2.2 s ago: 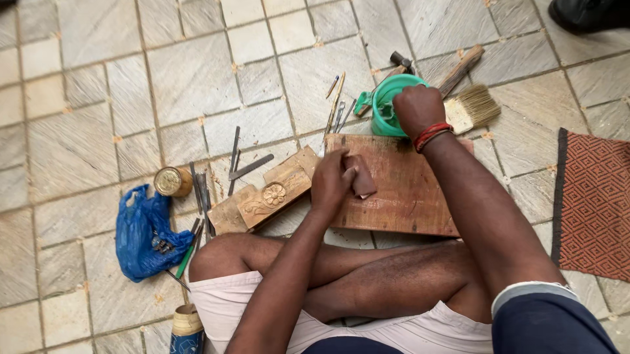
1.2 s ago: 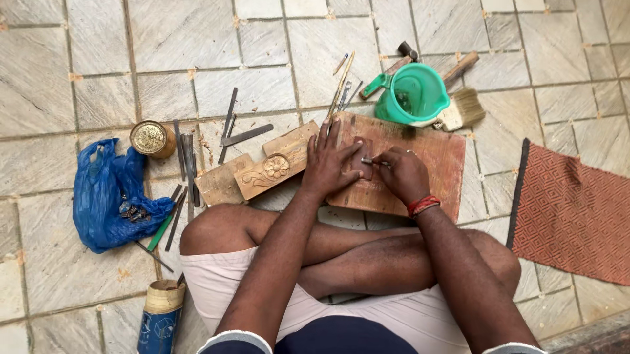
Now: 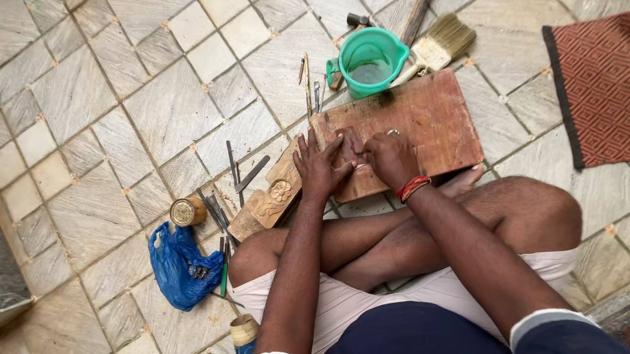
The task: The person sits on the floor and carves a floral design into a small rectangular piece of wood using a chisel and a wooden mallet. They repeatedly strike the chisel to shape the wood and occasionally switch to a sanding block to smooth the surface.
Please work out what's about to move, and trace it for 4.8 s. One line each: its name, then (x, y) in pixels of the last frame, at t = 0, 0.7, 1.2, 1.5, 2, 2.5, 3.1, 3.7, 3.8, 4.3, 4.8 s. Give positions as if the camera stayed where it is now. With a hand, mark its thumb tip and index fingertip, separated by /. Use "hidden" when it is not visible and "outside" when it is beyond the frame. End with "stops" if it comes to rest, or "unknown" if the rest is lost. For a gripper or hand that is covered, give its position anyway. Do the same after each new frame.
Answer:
thin dark metal carving chisel: (360, 152) (360, 150) (358, 145) (361, 155) (359, 149) (358, 151) (358, 154) (354, 133) (360, 152) (358, 150) (348, 135)

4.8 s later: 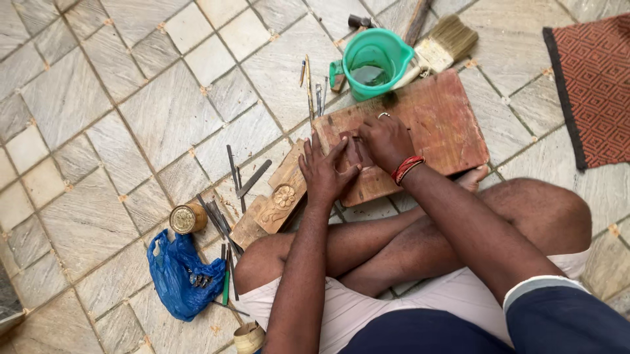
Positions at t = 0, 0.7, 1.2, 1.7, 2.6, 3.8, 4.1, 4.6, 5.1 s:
reddish-brown folded sandpaper: (354, 151) (354, 151) (357, 153) (364, 154) (360, 142) (360, 142) (360, 161) (361, 206) (362, 228)
thin dark metal carving chisel: (357, 139) (362, 151) (361, 141) (367, 150) (382, 172) (342, 225) (343, 227) (325, 198) (336, 203)
left hand: (362, 171)/(347, 141) (362, 172)/(345, 142) (363, 174)/(348, 143) (365, 172)/(349, 141) (383, 180)/(380, 170) (308, 192)/(327, 206) (312, 188)/(327, 207) (291, 168)/(318, 190) (293, 162)/(321, 188)
right hand: (370, 150)/(374, 149) (369, 152)/(374, 151) (374, 150)/(376, 151) (369, 127)/(372, 126) (393, 175)/(383, 178) (370, 191)/(362, 182) (359, 160)/(375, 146) (376, 210)/(377, 212) (372, 234)/(378, 234)

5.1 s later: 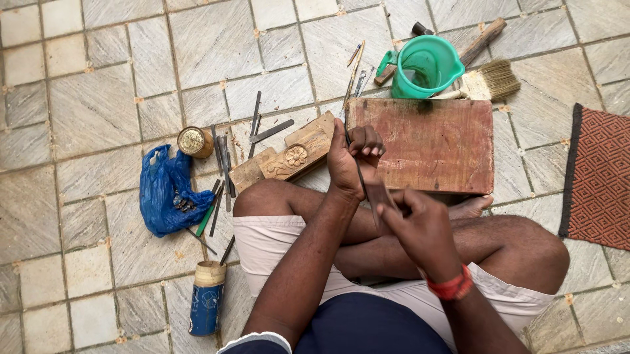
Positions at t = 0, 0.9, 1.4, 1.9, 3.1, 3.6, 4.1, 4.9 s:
reddish-brown folded sandpaper: (380, 200) (397, 183) (400, 201) (408, 202) (395, 168) (392, 160) (403, 174) (426, 161)
thin dark metal carving chisel: (358, 172) (369, 150) (367, 151) (366, 151) (360, 128) (357, 125) (371, 150) (384, 172)
left hand: (332, 119)/(349, 153) (350, 104)/(363, 140) (346, 101)/(359, 137) (341, 100)/(358, 137) (342, 104)/(359, 139) (339, 105)/(357, 139) (349, 101)/(365, 139) (416, 149)/(424, 140)
right hand: (386, 209)/(389, 211) (398, 183)/(403, 187) (395, 194)/(401, 198) (400, 194)/(402, 199) (398, 170)/(397, 168) (392, 165)/(398, 183) (410, 177)/(407, 182) (438, 154)/(433, 137)

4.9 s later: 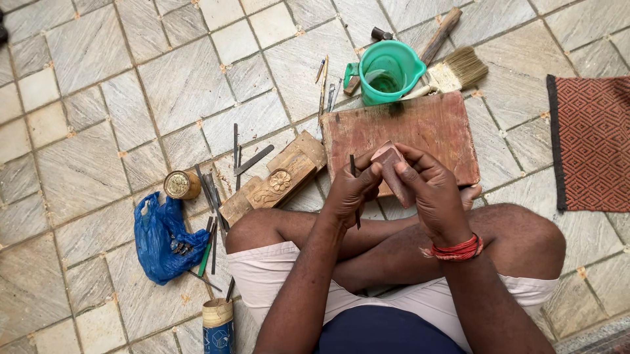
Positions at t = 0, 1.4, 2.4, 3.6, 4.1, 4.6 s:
reddish-brown folded sandpaper: (393, 173) (388, 159) (395, 169) (387, 163) (384, 175) (388, 158)
thin dark metal carving chisel: (355, 190) (354, 171) (359, 172) (362, 170) (358, 167) (355, 171)
left hand: (380, 164)/(389, 150) (385, 162)/(383, 150) (390, 172)/(388, 156) (388, 163)/(390, 174) (388, 159)/(388, 165) (388, 161)/(388, 158)
right hand: (403, 165)/(397, 147) (389, 176)/(400, 165) (403, 179)/(403, 170) (396, 167)/(404, 150) (402, 175)/(400, 156) (396, 173)/(405, 162)

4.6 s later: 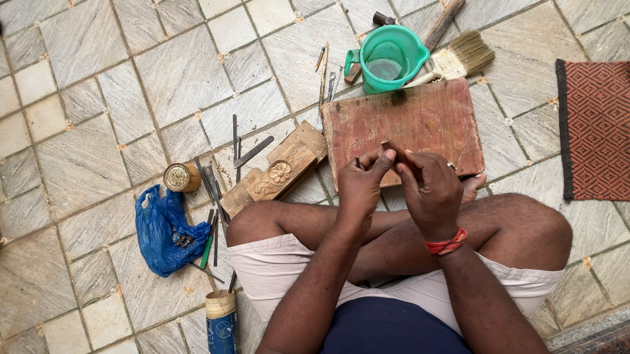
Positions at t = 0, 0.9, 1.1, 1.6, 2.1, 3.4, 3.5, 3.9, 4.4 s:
reddish-brown folded sandpaper: (392, 150) (404, 180) (398, 181) (392, 185) (374, 200) (365, 211) (364, 211) (377, 226) (386, 262)
thin dark metal carving chisel: (357, 163) (360, 175) (362, 191) (365, 204) (350, 192) (342, 184) (341, 183) (327, 172) (330, 181)
left hand: (391, 154)/(392, 150) (382, 156)/(398, 150) (384, 166)/(402, 161) (374, 160)/(394, 155) (320, 131)/(345, 146) (306, 114)/(323, 148) (307, 118)/(324, 151) (288, 108)/(307, 143) (285, 109)/(305, 144)
right hand: (400, 166)/(409, 155) (420, 166)/(392, 171) (408, 178)/(387, 170) (399, 177)/(394, 175) (377, 205)/(374, 192) (368, 201)/(367, 195) (360, 198)/(359, 191) (374, 219)/(371, 209) (359, 228)/(358, 217)

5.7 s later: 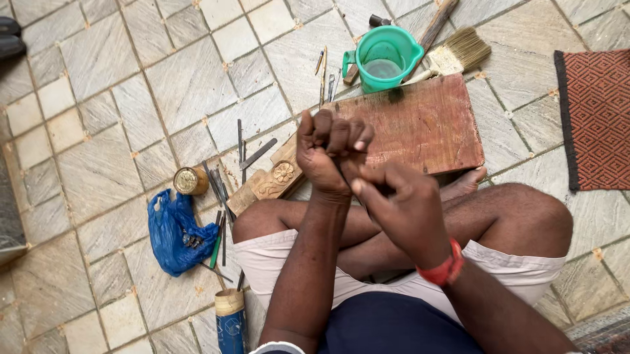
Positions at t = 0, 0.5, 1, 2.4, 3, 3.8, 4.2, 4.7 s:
reddish-brown folded sandpaper: (356, 180) (367, 193) (354, 180) (341, 175) (340, 174) (352, 205) (357, 210) (364, 216)
thin dark metal carving chisel: (338, 166) (343, 172) (340, 170) (332, 174) (332, 175) (324, 177) (328, 175) (328, 182)
left hand: (301, 112)/(318, 145) (306, 106)/(320, 143) (300, 110)/(319, 144) (290, 116)/(308, 148) (291, 125)/(307, 155) (278, 117)/(297, 149) (285, 124)/(302, 154) (286, 121)/(299, 153)
right hand: (360, 193)/(362, 189) (371, 203)/(376, 195) (363, 196)/(365, 190) (355, 197)/(362, 191) (351, 200)/(356, 194) (351, 200)/(353, 190) (342, 192)/(348, 184) (382, 232)/(381, 218)

